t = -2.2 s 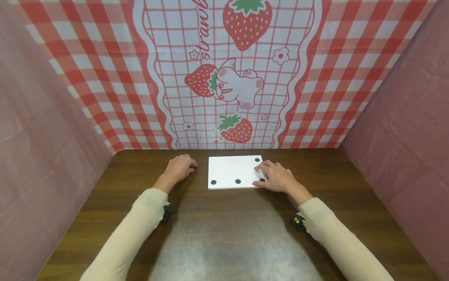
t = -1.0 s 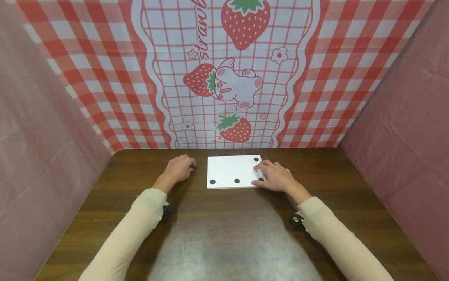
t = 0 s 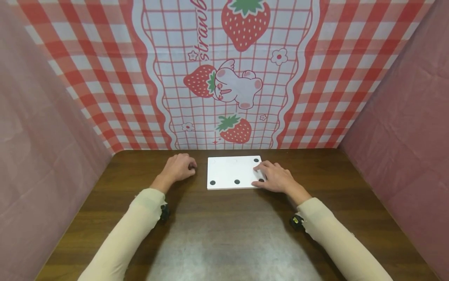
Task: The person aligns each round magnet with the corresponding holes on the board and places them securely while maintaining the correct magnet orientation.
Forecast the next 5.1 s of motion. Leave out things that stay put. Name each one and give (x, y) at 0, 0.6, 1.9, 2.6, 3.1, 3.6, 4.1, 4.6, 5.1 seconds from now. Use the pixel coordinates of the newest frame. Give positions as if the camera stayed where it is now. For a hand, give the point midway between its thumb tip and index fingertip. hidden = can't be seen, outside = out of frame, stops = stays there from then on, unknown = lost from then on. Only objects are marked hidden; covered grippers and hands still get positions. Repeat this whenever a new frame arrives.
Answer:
small round black magnet: (194, 169) (196, 167) (209, 163) (214, 162) (219, 161) (223, 159) (227, 158) (230, 158) (232, 155)
left hand: (199, 168) (201, 166) (213, 164) (220, 162) (223, 160) (228, 159) (231, 159) (235, 158) (237, 155)

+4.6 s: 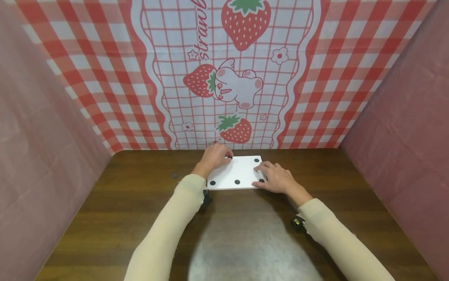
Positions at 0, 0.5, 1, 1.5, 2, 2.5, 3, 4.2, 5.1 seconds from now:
left hand: (235, 158) (237, 155) (239, 157) (240, 160) (240, 161) (240, 161) (239, 159) (230, 160) (216, 161)

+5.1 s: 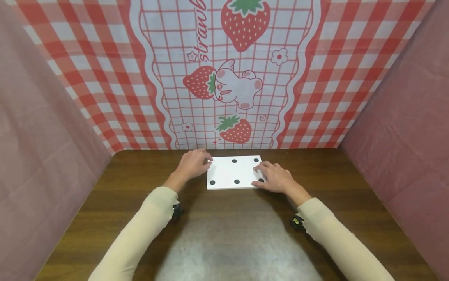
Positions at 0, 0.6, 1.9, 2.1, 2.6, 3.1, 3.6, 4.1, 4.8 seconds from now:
left hand: (215, 161) (209, 163) (190, 167) (187, 169) (183, 172) stops

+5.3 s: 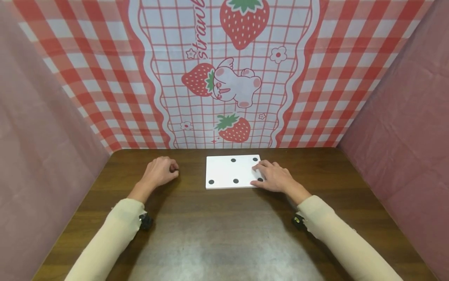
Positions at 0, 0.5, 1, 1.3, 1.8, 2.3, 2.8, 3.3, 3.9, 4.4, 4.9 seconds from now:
small round black magnet: (177, 170) (179, 169) (185, 167) (188, 166) (193, 164) (197, 162) (202, 161) (205, 160) (209, 158) stops
left hand: (182, 170) (184, 169) (190, 168) (193, 166) (198, 164) (201, 163) (206, 161) (209, 160) (215, 160) stops

